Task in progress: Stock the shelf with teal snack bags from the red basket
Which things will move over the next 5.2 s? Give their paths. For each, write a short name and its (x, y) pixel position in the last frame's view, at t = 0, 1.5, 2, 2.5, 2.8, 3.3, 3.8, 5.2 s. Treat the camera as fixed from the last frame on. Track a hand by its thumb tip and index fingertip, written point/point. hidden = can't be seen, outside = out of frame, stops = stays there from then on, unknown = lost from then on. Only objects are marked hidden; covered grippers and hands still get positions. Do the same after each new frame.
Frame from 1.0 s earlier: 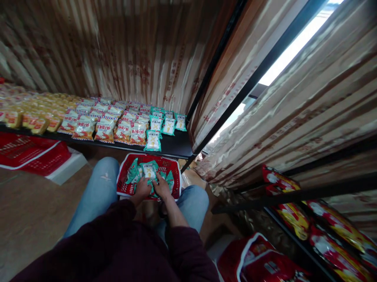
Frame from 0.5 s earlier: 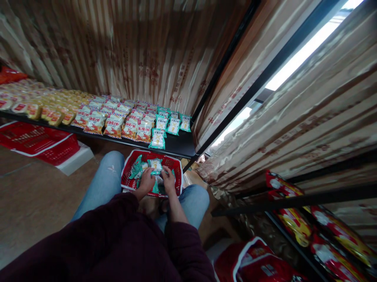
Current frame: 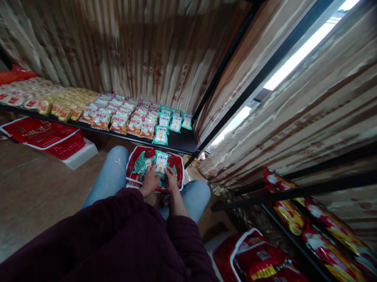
left hand: (156, 175)/(158, 165) (161, 170)/(159, 161) (164, 169)/(158, 161) unknown

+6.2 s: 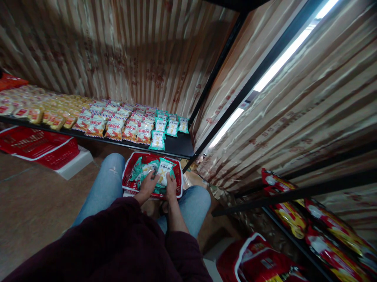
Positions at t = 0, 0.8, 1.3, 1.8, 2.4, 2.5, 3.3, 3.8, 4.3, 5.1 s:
teal snack bag: (164, 171) (160, 172) (163, 171) (165, 170) (172, 162) (175, 160) (180, 150) (182, 144) (185, 140) (188, 133)
left hand: (159, 176)/(156, 172) (157, 175)/(154, 174) (160, 174)/(157, 172) (160, 172)/(159, 170) (167, 165)/(165, 163) (168, 164)/(167, 161) (173, 155)/(172, 153) (177, 151)/(176, 147) (177, 147)/(178, 143) (181, 139)/(182, 137)
right hand: (168, 174)/(165, 171) (164, 174)/(162, 175) (169, 173)/(165, 175) (173, 172)/(169, 172) (178, 169)/(176, 167) (180, 167)/(178, 165) (186, 157)/(187, 154) (186, 150)/(188, 148) (187, 147)/(190, 143) (191, 140)/(194, 136)

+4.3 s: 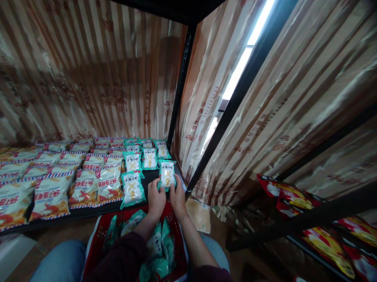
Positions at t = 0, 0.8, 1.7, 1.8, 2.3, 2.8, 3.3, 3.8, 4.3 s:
teal snack bag: (167, 174) (168, 161) (167, 156) (167, 155) (166, 154) stops
left hand: (159, 188)/(160, 180) (162, 174)/(162, 169) (164, 168)/(165, 164) (164, 168)/(165, 164) (165, 168)/(168, 163) (165, 168)/(167, 162) (167, 164)/(168, 161) stops
right hand: (173, 184)/(174, 175) (175, 170)/(177, 163) (175, 165)/(177, 158) (175, 164)/(176, 157) (173, 163)/(174, 155) (170, 163)/(170, 155) (169, 163)/(170, 154) stops

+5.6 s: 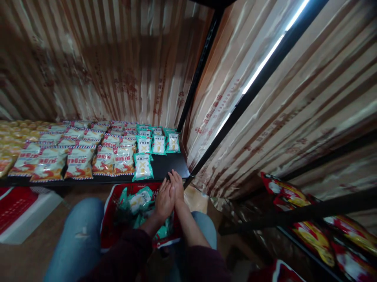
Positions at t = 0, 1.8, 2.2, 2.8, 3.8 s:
teal snack bag: hidden hidden (131, 216) (138, 216) (142, 214)
right hand: (170, 182)/(167, 173) (161, 214)/(162, 204) (143, 227)/(140, 216) (148, 211)/(148, 216) (158, 208)/(157, 208)

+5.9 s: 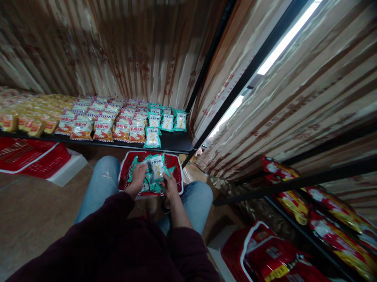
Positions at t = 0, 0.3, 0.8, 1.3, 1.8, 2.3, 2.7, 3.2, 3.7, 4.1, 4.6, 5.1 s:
teal snack bag: (156, 167) (154, 168) (151, 169) (151, 172) (153, 174) (153, 176) (153, 177) (151, 176) (150, 175) (151, 174) (155, 172) (156, 172)
left hand: (148, 166)/(147, 165) (154, 170)/(153, 168) (153, 170)/(151, 168) (154, 171)/(151, 169) (154, 173)/(153, 171) stops
right hand: (163, 173)/(164, 170) (161, 174)/(164, 170) (160, 174)/(156, 171) (159, 174)/(156, 173) (160, 172)/(158, 170) (160, 173)/(160, 170) (159, 174)/(160, 169) (159, 175)/(159, 170) (159, 177)/(157, 174) (156, 177)/(156, 171) (155, 177)/(160, 170) (158, 175)/(160, 171)

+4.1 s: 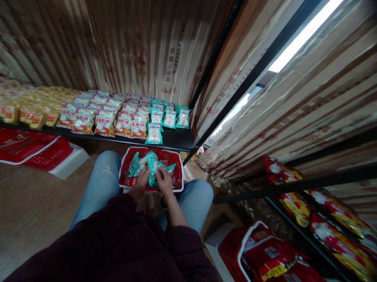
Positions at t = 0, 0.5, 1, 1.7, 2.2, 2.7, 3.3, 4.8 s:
teal snack bag: (152, 170) (155, 168) (157, 168) (161, 167) (163, 170) (166, 167) (171, 159) (183, 131)
left hand: (151, 168)/(151, 166) (154, 170)/(156, 167) (154, 173)/(153, 168) (160, 171)/(156, 169) (164, 170)/(158, 166) (164, 167)/(160, 163) (168, 161)/(165, 158) (179, 136)/(176, 129)
right hand: (157, 173)/(157, 168) (155, 173)/(161, 167) (159, 171)/(161, 167) (165, 169)/(165, 165) unknown

